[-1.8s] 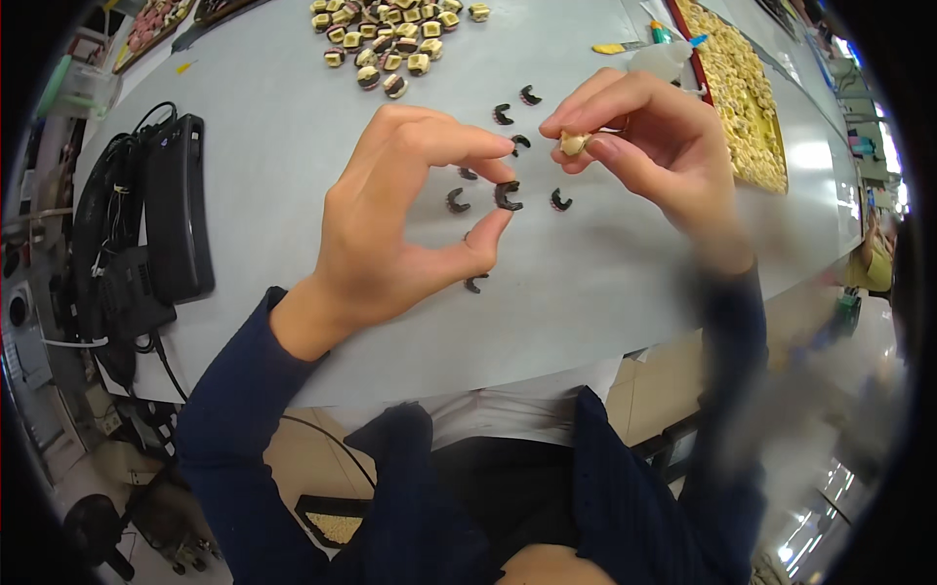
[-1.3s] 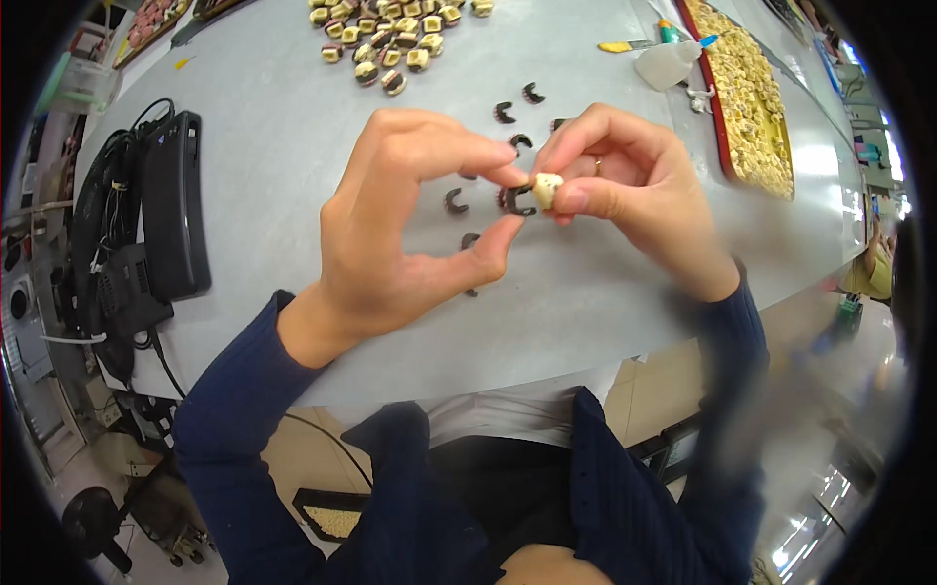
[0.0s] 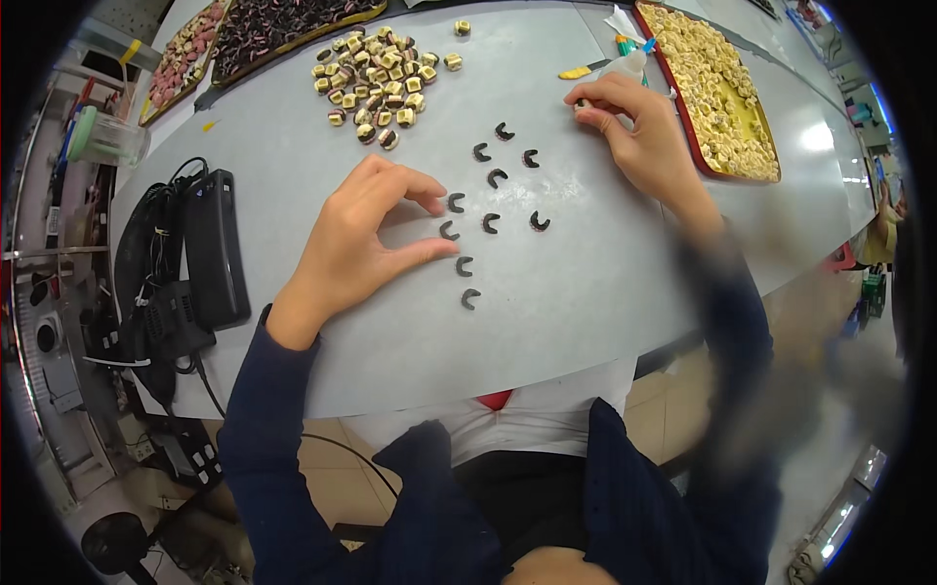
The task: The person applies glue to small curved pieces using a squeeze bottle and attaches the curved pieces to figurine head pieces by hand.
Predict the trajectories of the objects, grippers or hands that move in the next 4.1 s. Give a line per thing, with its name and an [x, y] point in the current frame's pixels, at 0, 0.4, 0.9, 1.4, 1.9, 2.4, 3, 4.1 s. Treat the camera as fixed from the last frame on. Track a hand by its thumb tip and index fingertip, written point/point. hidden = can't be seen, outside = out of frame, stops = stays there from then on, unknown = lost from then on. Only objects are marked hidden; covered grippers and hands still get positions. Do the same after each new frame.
dark curved piece: [578, 102] [573, 123] stops
cream figurine head: [583, 105] [578, 112] [571, 120] stops
dark curved piece: [448, 231] [456, 225] [445, 217] [454, 221] [468, 248] [464, 237] [473, 245] [605, 143]
cream figurine head: hidden hidden hidden hidden [560, 207] [494, 235] [488, 239] [611, 144]
left hand: [444, 245]/[437, 199] [451, 239]/[448, 198] [438, 230]/[413, 185] [447, 235]/[413, 194] [477, 262]/[421, 232] [486, 256]/[426, 231] [499, 264]/[437, 247] [452, 218]/[448, 182]
right hand: [584, 112]/[574, 101] [581, 128]/[568, 113] [722, 122]/[720, 114] [715, 120]/[711, 109] [569, 211]/[561, 174] [508, 239]/[505, 213] [514, 235]/[511, 219] [610, 152]/[603, 136]

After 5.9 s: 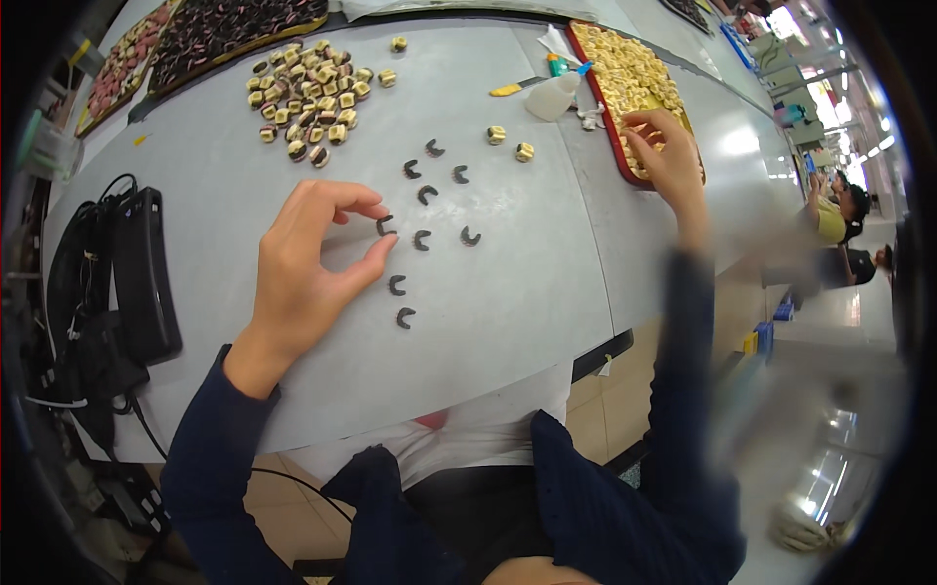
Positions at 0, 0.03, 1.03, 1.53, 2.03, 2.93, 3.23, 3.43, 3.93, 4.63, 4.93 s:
dark curved piece: [385, 225] [384, 226] [399, 247] [417, 243] [526, 137] [537, 154] stops
cream figurine head: hidden hidden [434, 231] [429, 241] [529, 143] [539, 153] stops
cream figurine head: hidden hidden hidden hidden hidden hidden hidden hidden hidden [474, 196] [464, 215]
left hand: [373, 240]/[363, 202] [374, 241]/[364, 202] [405, 260]/[371, 225] [422, 266]/[390, 233] [425, 255]/[425, 215] [389, 256]/[390, 207] [397, 251]/[391, 201] [397, 247]/[393, 200] [400, 246]/[396, 200] [413, 252]/[384, 215] [421, 258]/[385, 217]
right hand: [631, 129]/[629, 120] [630, 128]/[630, 120] [449, 232]/[443, 199] [444, 241]/[431, 219] [534, 152]/[515, 130] [539, 172]/[540, 143] [660, 129]/[658, 123] [644, 129]/[644, 122] [644, 125]/[646, 116] [477, 211]/[467, 183] [459, 217]/[454, 196]

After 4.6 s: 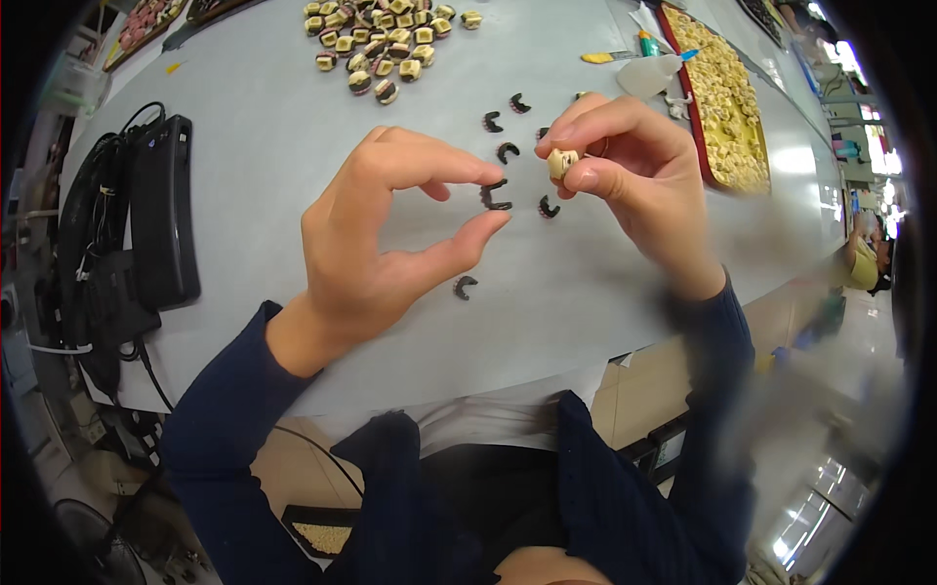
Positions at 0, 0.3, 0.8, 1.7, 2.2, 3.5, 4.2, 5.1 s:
dark curved piece: [495, 196] [501, 197] [520, 201] [611, 174] [643, 166] stops
cream figurine head: [562, 164] [544, 183] [535, 202] [617, 174] [644, 166] stops
dark curved piece: [460, 252] [460, 252] [460, 252] [460, 252] [457, 244] [461, 218] [464, 211] [505, 216]
cream figurine head: hidden hidden hidden hidden hidden hidden [720, 112] [541, 204]
left hand: [487, 214]/[470, 167] [496, 223]/[474, 170] [500, 237]/[486, 171] [448, 268]/[471, 207] [441, 265]/[466, 207] [437, 232]/[466, 177] [448, 221]/[473, 170] [486, 231]/[481, 182]
right hand: [571, 181]/[563, 147] [550, 185]/[542, 159] [545, 209]/[518, 163] [633, 121]/[622, 94] [720, 102]/[711, 99] [700, 119]/[699, 114] [721, 118]/[720, 99] [548, 214]/[540, 181]

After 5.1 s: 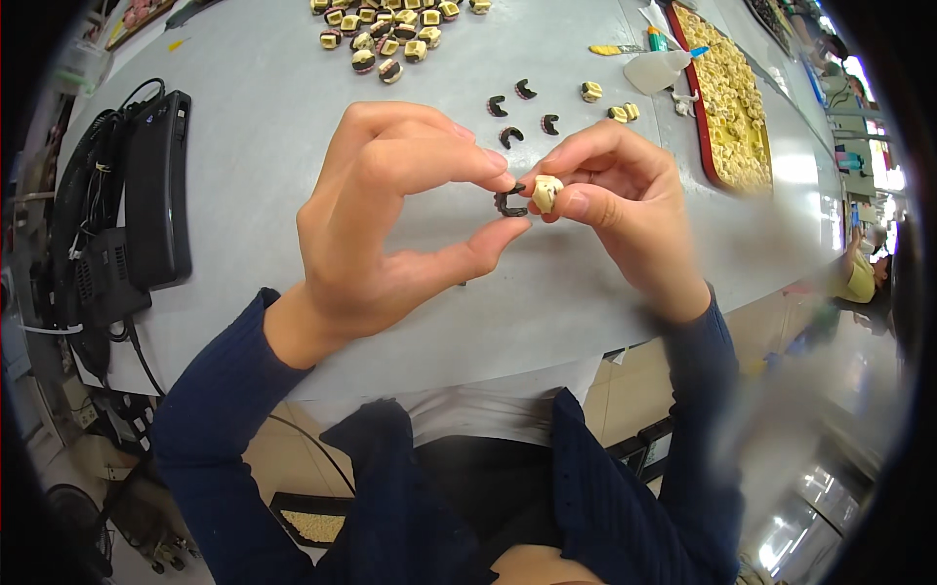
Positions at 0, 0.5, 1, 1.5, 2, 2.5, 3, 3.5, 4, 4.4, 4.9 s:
dark curved piece: [509, 200] [516, 205] [638, 122] [676, 128] [644, 130] stops
cream figurine head: [546, 192] [536, 201] [642, 134] [676, 132] [646, 129] stops
dark curved piece: [461, 272] [461, 272] [461, 272] [458, 264] [449, 256] [448, 240] [449, 232] [449, 231] [441, 201] [466, 196] [492, 204]
cream figurine head: hidden hidden hidden hidden hidden hidden hidden [752, 114] [582, 125] [516, 164] [517, 200]
left hand: [489, 216]/[488, 161] [493, 215]/[491, 163] [474, 269]/[478, 200] [438, 284]/[456, 240] [436, 273]/[442, 236] [434, 258]/[438, 223] [436, 249]/[443, 216] [439, 245]/[444, 213] [435, 215]/[424, 183] [451, 208]/[436, 169] [482, 222]/[461, 181]
right hand: [554, 200]/[547, 166] [544, 204]/[526, 175] [642, 148]/[617, 97] [669, 133]/[662, 118] [677, 124]/[678, 104] [706, 107]/[710, 99] [712, 112]/[720, 109] [759, 126]/[765, 101] [620, 153]/[612, 98] [526, 181]/[514, 139] [528, 205]/[527, 174]

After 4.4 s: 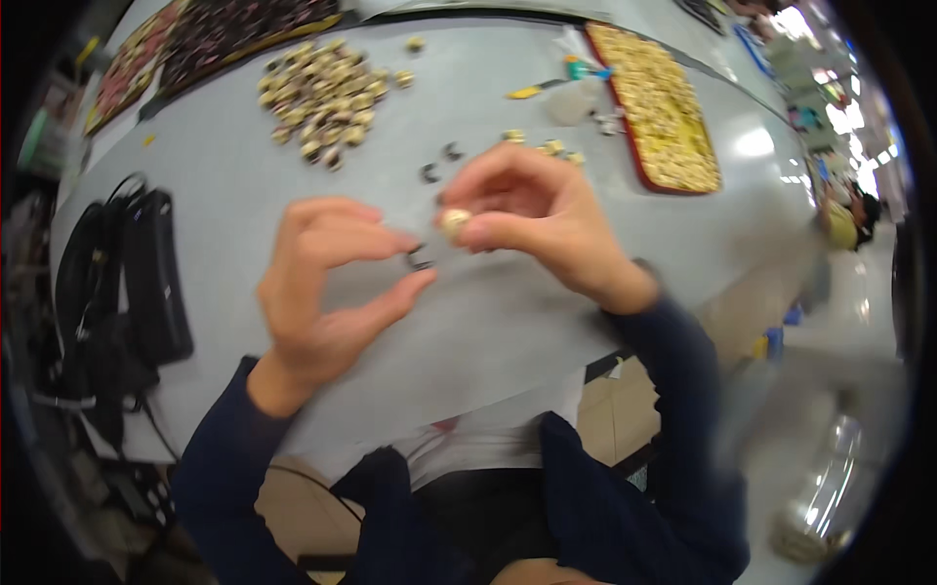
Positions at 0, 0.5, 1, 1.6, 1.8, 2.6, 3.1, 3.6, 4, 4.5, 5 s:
dark curved piece: [417, 259] [438, 263] [460, 243] [570, 191] [598, 179] [598, 179] [598, 179] hidden hidden hidden hidden
cream figurine head: [455, 224] [461, 255] [472, 248] [573, 192] [599, 178] [599, 178] [599, 178] hidden hidden hidden hidden
dark curved piece: [491, 244] [491, 244] [491, 244] [491, 244] [491, 244] [493, 239] [497, 229] [504, 227] [501, 227] [504, 230] [512, 232]
cream figurine head: hidden hidden hidden hidden hidden hidden [667, 120] [530, 187] [513, 217] [517, 221] [524, 227]
left hand: [407, 271]/[382, 245] [433, 280]/[400, 254] [442, 284]/[410, 250] [457, 267]/[450, 242] [480, 256]/[474, 231] [485, 253]/[485, 229] [490, 241]/[489, 217] [498, 240]/[489, 221] [487, 245]/[480, 219] [493, 247]/[484, 221] [496, 248]/[489, 229]
right hand: [459, 240]/[445, 205] [465, 260]/[462, 233] [475, 266]/[447, 229] [616, 181]/[614, 162] [601, 179]/[601, 153] [656, 138]/[650, 130] [669, 127]/[662, 115] [540, 199]/[519, 173] [521, 218]/[509, 193] [528, 218]/[514, 205] [534, 225]/[506, 210]

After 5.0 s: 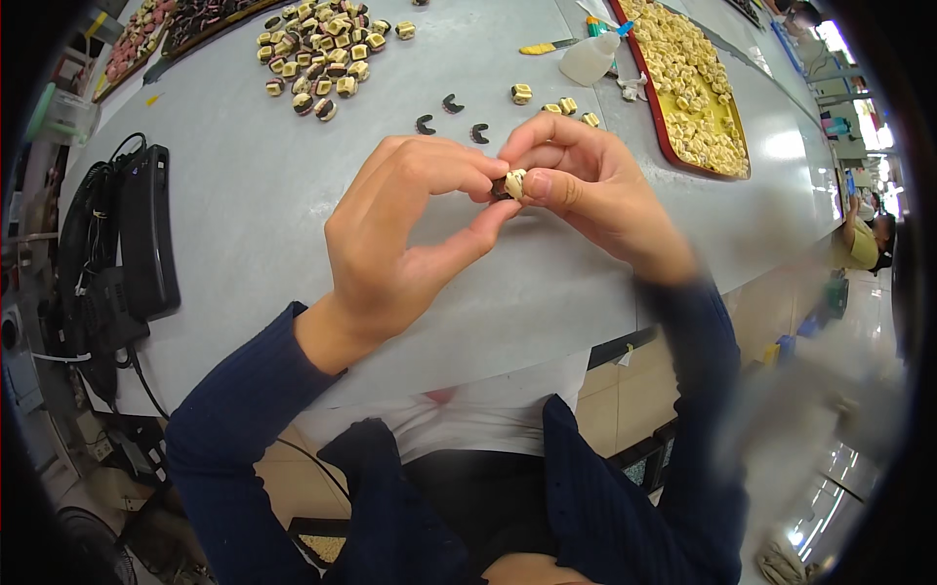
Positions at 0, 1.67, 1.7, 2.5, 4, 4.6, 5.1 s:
dark curved piece: [499, 187] [533, 105] [534, 104] [551, 103] [613, 112] [606, 120] [606, 120]
cream figurine head: [517, 184] [528, 107] [529, 106] hidden hidden [610, 119] [610, 119]
left hand: [487, 207]/[473, 181] [429, 179]/[425, 153] [425, 181]/[422, 155] [416, 187]/[416, 159] [433, 180]/[434, 148] [440, 180]/[435, 150] [440, 177]/[435, 148]
right hand: [527, 182]/[500, 165] [552, 114]/[530, 91] [552, 115]/[530, 92] [563, 115]/[551, 107] [617, 125]/[624, 111] [681, 118]/[687, 117] [684, 113]/[689, 104]

